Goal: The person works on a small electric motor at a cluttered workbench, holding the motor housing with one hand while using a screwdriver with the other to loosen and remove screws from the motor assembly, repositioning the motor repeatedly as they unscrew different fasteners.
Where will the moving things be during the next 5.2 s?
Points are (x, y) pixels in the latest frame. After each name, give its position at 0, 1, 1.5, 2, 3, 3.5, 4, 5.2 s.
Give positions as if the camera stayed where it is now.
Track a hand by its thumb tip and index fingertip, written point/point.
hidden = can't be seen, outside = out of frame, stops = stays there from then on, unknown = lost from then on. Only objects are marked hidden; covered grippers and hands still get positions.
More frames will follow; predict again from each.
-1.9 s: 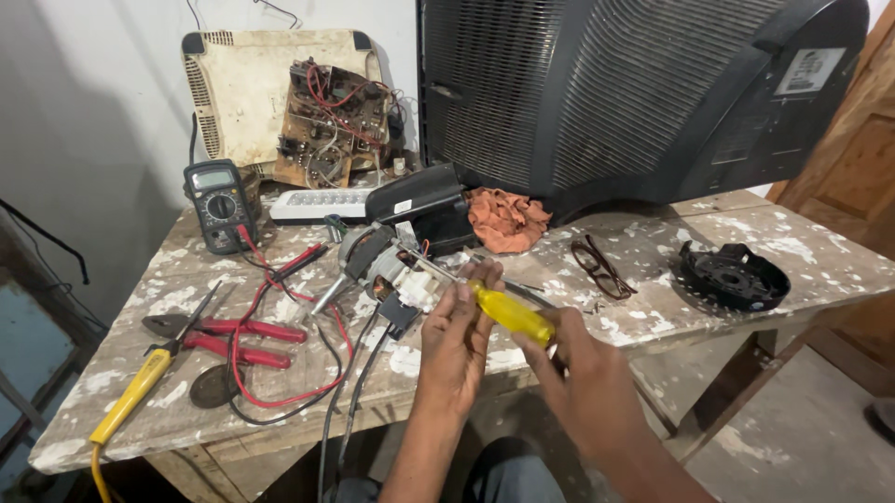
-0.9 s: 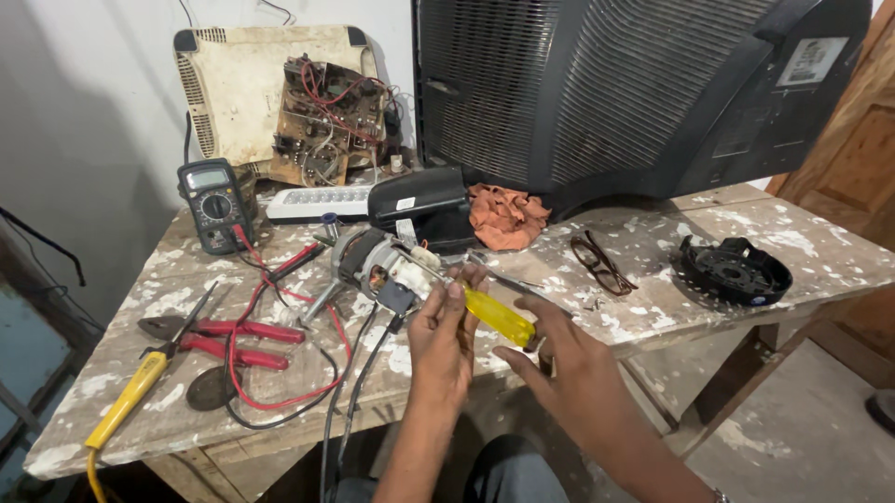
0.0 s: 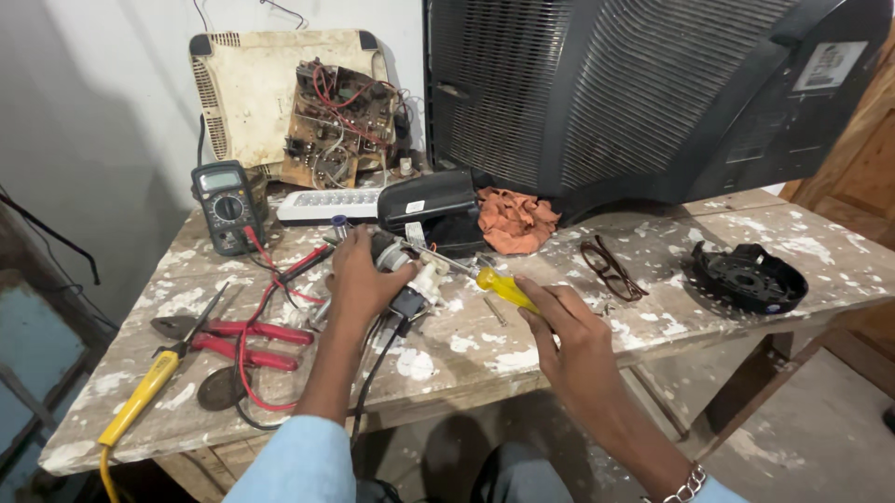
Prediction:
left hand: (418, 269)/(359, 227) (421, 264)/(366, 223) (421, 265)/(363, 224) (423, 266)/(364, 225) (421, 265)/(364, 224) (423, 266)/(365, 225) (425, 265)/(371, 223) (491, 290)/(493, 258)
right hand: (525, 312)/(520, 276) (527, 314)/(522, 279) (533, 325)/(517, 282) (536, 321)/(529, 281) (525, 316)/(544, 278) (529, 310)/(550, 275) (537, 305)/(552, 272) (546, 292)/(553, 285)

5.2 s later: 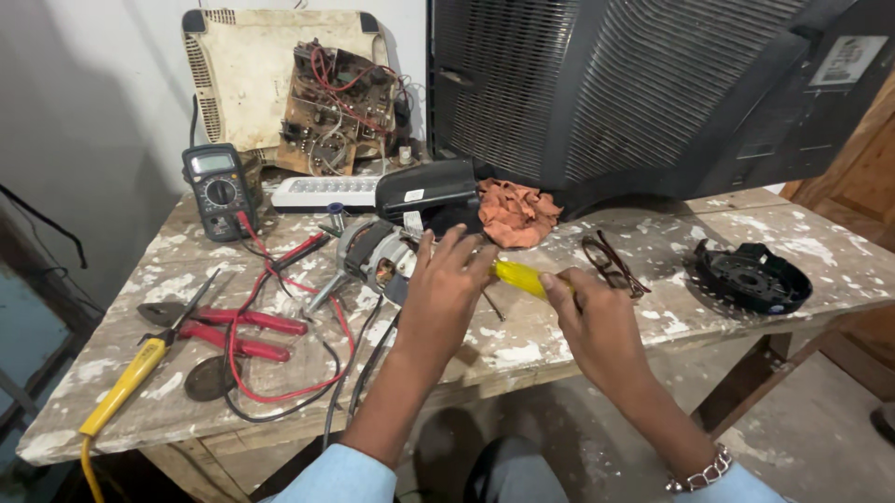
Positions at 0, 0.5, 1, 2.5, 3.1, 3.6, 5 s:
left hand: (489, 280)/(492, 248) (489, 283)/(502, 250) (481, 281)/(499, 241) (487, 275)/(510, 223) (489, 282)/(508, 233) (495, 277)/(506, 239) (492, 288)/(508, 259)
right hand: (544, 284)/(551, 277) (544, 298)/(562, 268) (545, 291)/(566, 264) (545, 301)/(563, 277) (534, 308)/(568, 273) (545, 304)/(570, 285) (535, 311)/(561, 281)

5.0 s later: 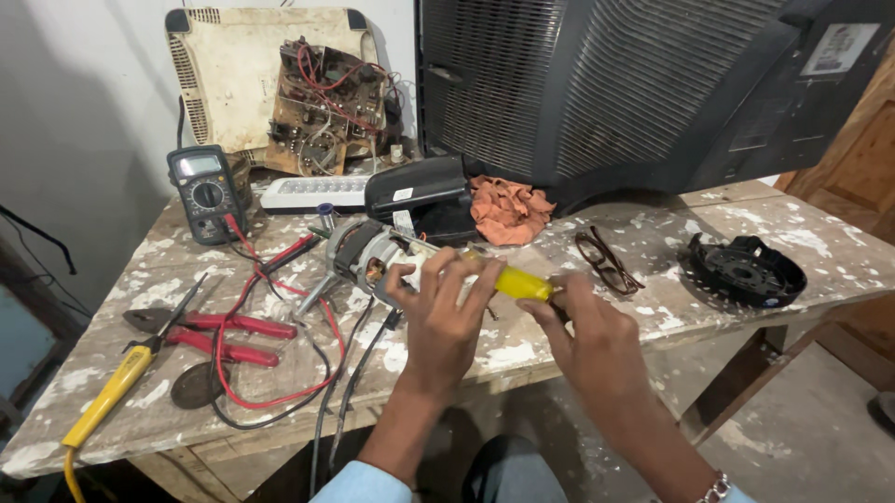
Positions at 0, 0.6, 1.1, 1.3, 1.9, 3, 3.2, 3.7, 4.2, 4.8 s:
right hand: (530, 307)/(556, 277) (537, 295)/(557, 275) (534, 293)/(561, 288) (530, 311)/(559, 277) (541, 295)/(563, 279) (530, 309)/(561, 273) (537, 292)/(564, 282) (529, 302)/(562, 298) (531, 308)/(564, 292) (538, 300)/(558, 277)

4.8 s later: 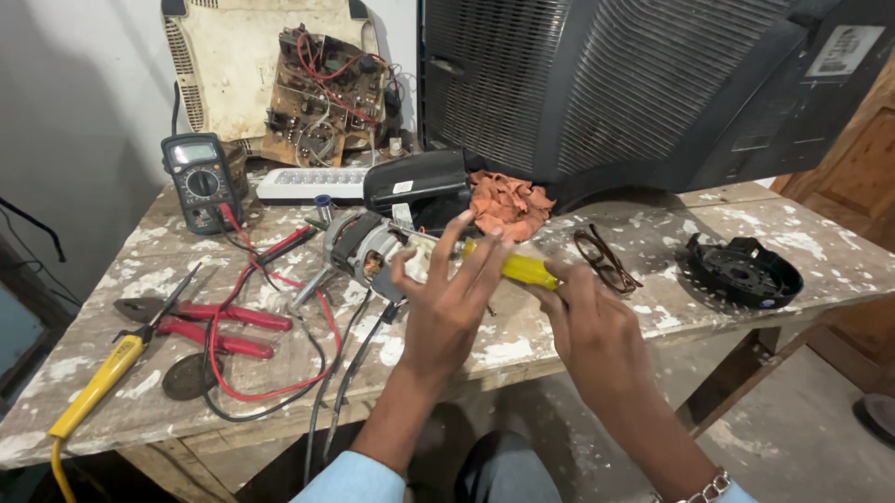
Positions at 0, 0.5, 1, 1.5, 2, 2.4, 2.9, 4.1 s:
yellow-handled screwdriver: (496, 263) (496, 261) (491, 277) (496, 275) (491, 269) (495, 267) (492, 261) (475, 261)
left hand: (481, 279)/(503, 243) (479, 275)/(494, 242) (512, 294)/(524, 263) (493, 291)/(512, 254) (485, 281)/(507, 248) (495, 282)/(508, 253) (486, 278)/(506, 243) (407, 250)/(354, 206)
right hand: (535, 295)/(556, 273) (537, 292)/(560, 273) (539, 286)/(558, 283) (530, 299)/(548, 276) (522, 299)/(555, 269) (533, 294)/(556, 270) (534, 296)/(553, 260) (502, 292)/(504, 254)

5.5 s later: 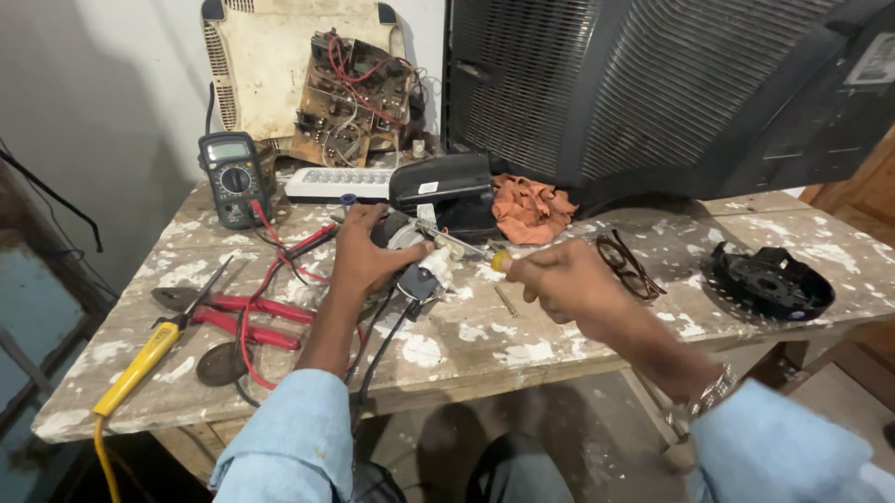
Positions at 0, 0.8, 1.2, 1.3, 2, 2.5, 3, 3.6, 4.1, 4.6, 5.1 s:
left hand: (437, 245)/(386, 197) (433, 242)/(385, 199) (433, 240)/(389, 193) (433, 241)/(387, 194) (438, 239)/(391, 196) (439, 239)/(394, 195) (438, 215)/(381, 206) (433, 213)/(383, 203) (436, 212)/(388, 208) (437, 223)/(387, 202) (438, 229)/(386, 208)
right hand: (510, 258)/(519, 262) (545, 282)/(510, 250) (510, 274)/(511, 249) (504, 270)/(504, 268) (535, 275)/(509, 243) (521, 254)/(522, 244) (511, 254)/(522, 254) (538, 289)/(514, 266) (535, 255)/(540, 240) (525, 238)/(530, 256) (529, 276)/(529, 246)

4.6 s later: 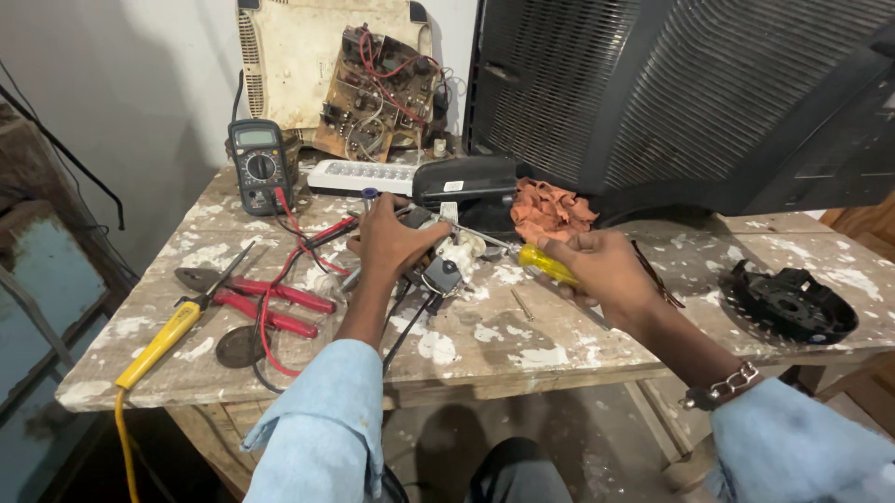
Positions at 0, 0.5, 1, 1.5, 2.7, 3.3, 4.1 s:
left hand: (455, 222)/(405, 198) (455, 228)/(404, 204) (454, 222)/(405, 197) (454, 234)/(406, 190) (455, 236)/(408, 216) (459, 228)/(402, 195) (456, 225)/(417, 200)
right hand: (542, 243)/(545, 261) (543, 281)/(546, 251) (539, 277)/(543, 257) (540, 242)/(551, 254) (572, 287)/(540, 251) (537, 277)/(545, 257) (538, 267)/(543, 259)

